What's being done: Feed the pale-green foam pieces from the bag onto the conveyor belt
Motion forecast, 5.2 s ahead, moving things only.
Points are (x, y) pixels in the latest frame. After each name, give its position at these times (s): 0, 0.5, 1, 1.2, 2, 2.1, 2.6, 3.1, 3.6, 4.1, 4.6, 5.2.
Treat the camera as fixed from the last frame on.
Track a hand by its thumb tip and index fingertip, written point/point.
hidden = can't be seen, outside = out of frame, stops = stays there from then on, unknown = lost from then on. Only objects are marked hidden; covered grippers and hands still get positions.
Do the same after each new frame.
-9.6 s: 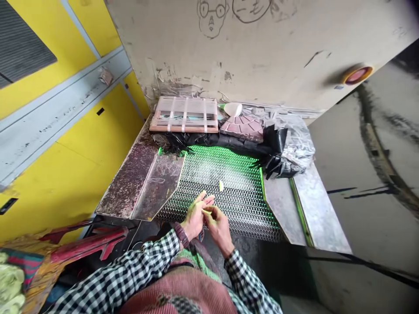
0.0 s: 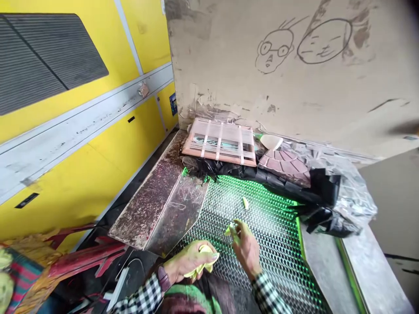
handful of pale-green foam pieces: (202, 262) (205, 255) (212, 261) (214, 270) (214, 270) (213, 265) (216, 262) (211, 257) (217, 270) (208, 257) (216, 252) (220, 251)
pale-green foam piece: (230, 230) (243, 192) (243, 192) (243, 192) hidden hidden hidden hidden hidden hidden hidden hidden
pale-green foam piece: hidden (217, 251) (237, 244) (242, 198) (242, 198) (242, 198) hidden hidden hidden hidden hidden hidden
pale-green foam piece: hidden hidden hidden hidden (218, 257) (235, 248) (233, 237) (237, 214) (237, 214) (237, 214) hidden hidden
pale-green foam piece: hidden hidden hidden hidden hidden hidden hidden (239, 241) (236, 226) (236, 226) (236, 226) hidden
pale-green foam piece: hidden hidden hidden hidden hidden hidden hidden hidden (220, 265) (221, 248) (227, 239) (227, 239)
pale-green foam piece: hidden hidden hidden hidden hidden hidden hidden hidden hidden hidden (233, 263) (252, 213)
left hand: (218, 256)/(214, 258) (220, 251)/(216, 251) (225, 254)/(222, 255) (231, 266)/(228, 265) (230, 266)/(226, 266) (226, 259)/(222, 261) (225, 261)/(223, 240) (222, 254)/(218, 242) (228, 277)/(228, 242) (218, 249)/(215, 251) (222, 244)/(220, 247) (229, 238)/(227, 243)
right hand: (230, 228)/(230, 226) (222, 245)/(223, 252) (236, 242)/(236, 246) (227, 252)/(227, 262) (226, 254)/(224, 259) (236, 244)/(233, 248) (230, 247)/(228, 248) (237, 240)/(237, 245) (223, 257)/(220, 258) (226, 244)/(228, 248) (238, 248)/(239, 253) (230, 248)/(231, 256)

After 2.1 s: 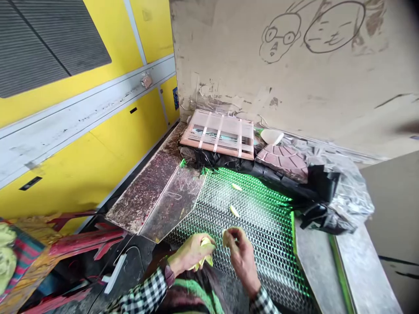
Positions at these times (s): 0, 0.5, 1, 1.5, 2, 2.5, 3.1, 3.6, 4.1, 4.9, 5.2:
handful of pale-green foam pieces: (204, 252) (208, 250) (203, 245) (208, 257) (200, 245) (208, 241) (213, 240) (211, 240) (204, 242) (203, 250) (205, 262)
pale-green foam piece: (227, 237) (226, 227) (232, 206) (232, 206) (232, 206) hidden hidden hidden hidden hidden hidden
pale-green foam piece: hidden hidden (232, 231) (230, 217) (230, 217) (230, 217) hidden hidden hidden hidden hidden
pale-green foam piece: hidden hidden hidden (211, 253) (214, 237) (220, 229) (220, 229) (220, 229) hidden hidden hidden
pale-green foam piece: hidden hidden hidden hidden hidden (218, 244) (238, 195) (238, 195) (238, 195) hidden hidden
pale-green foam piece: hidden hidden hidden hidden hidden hidden hidden hidden (224, 236) (232, 202) (232, 202)
pale-green foam piece: hidden hidden hidden hidden hidden hidden hidden hidden hidden (224, 236) (229, 220)
left hand: (217, 247)/(214, 249) (217, 249)/(216, 230) (214, 242)/(211, 231) (218, 264)/(221, 232) (210, 237)/(208, 240) (215, 233)/(213, 236) (222, 227)/(220, 233) (218, 225)/(221, 229) (208, 224)/(213, 229) (208, 228)/(214, 233) (217, 233)/(229, 245)
right hand: (228, 234)/(225, 238) (222, 236)/(220, 237) (230, 231)/(229, 235) (214, 245)/(211, 246) (218, 233)/(221, 237) (230, 238)/(231, 243) (222, 237)/(223, 245) (221, 234)/(220, 240) (227, 242)/(225, 245) (225, 244)/(222, 238) (214, 246)/(211, 245)

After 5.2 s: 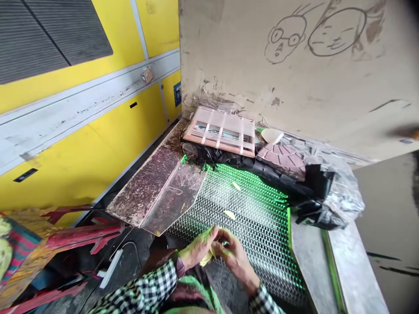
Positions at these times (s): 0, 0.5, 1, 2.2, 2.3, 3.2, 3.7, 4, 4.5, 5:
handful of pale-green foam pieces: (206, 254) (208, 243) hidden (212, 229) (212, 228) (208, 230) (211, 230) (217, 232) (213, 235) (206, 236)
pale-green foam piece: hidden hidden (221, 226) (240, 182) (240, 182) hidden hidden hidden hidden hidden
pale-green foam piece: hidden hidden hidden (235, 231) (234, 233) (243, 177) (243, 177) (243, 177) hidden hidden
pale-green foam piece: hidden hidden hidden hidden hidden (230, 224) (234, 202) (234, 202) (234, 202) hidden
pale-green foam piece: hidden hidden hidden hidden hidden hidden hidden (225, 225) (238, 222) (228, 199)
left hand: (218, 226)/(229, 238) (211, 218)/(219, 227) unknown
right hand: (214, 239)/(212, 238) (225, 230)/(222, 233) (225, 226)/(224, 233) (237, 239)/(235, 239) (237, 244)/(235, 243) (225, 241)/(222, 229) (224, 230)/(221, 230) (227, 227)/(225, 230) (239, 236)/(238, 231) (227, 207)/(225, 210)

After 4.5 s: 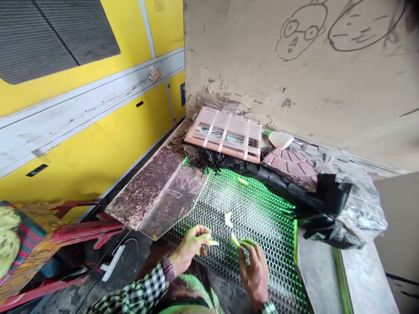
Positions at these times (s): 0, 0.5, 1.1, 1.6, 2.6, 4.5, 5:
clear plastic bag of foam pieces: (9, 239) (9, 239) (9, 239) (9, 239) (9, 239) (9, 239) outside
pale-green foam piece: (235, 240) (223, 215) (245, 191) (245, 191) hidden hidden hidden
pale-green foam piece: hidden hidden (227, 231) (236, 208) (236, 208) hidden hidden
left hand: (211, 235)/(209, 234) (208, 237)/(206, 233) (209, 240)/(207, 232) (210, 244)/(210, 236) (211, 228)/(209, 219) outside outside
right hand: (238, 246)/(238, 241) (227, 214)/(225, 217) (232, 234)/(232, 236) (238, 221)/(237, 219) (227, 227)/(229, 233) unknown

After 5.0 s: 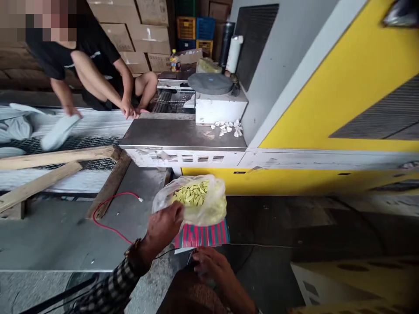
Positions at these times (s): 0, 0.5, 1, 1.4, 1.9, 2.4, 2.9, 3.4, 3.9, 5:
clear plastic bag of foam pieces: (191, 201) (196, 222) (195, 224) (194, 227) (183, 227) (185, 231) (200, 225) (197, 224) (199, 227) (191, 230)
left hand: (182, 220)/(183, 219) (195, 222)/(194, 217) (183, 181)/(181, 186) (182, 190)/(181, 194) (173, 204)/(174, 207) (190, 204)/(196, 196) (200, 206)/(203, 194) (196, 195)/(199, 198) (198, 201)/(197, 202) (198, 205)/(195, 209)
right hand: (204, 255)/(196, 253) (211, 250)/(207, 245) (222, 254)/(218, 252) (214, 238)/(234, 224) (221, 182)/(221, 184) (221, 185)/(224, 187) (240, 183)/(241, 180) (238, 184)/(239, 180) (241, 187)/(241, 180) (267, 268)/(261, 264)

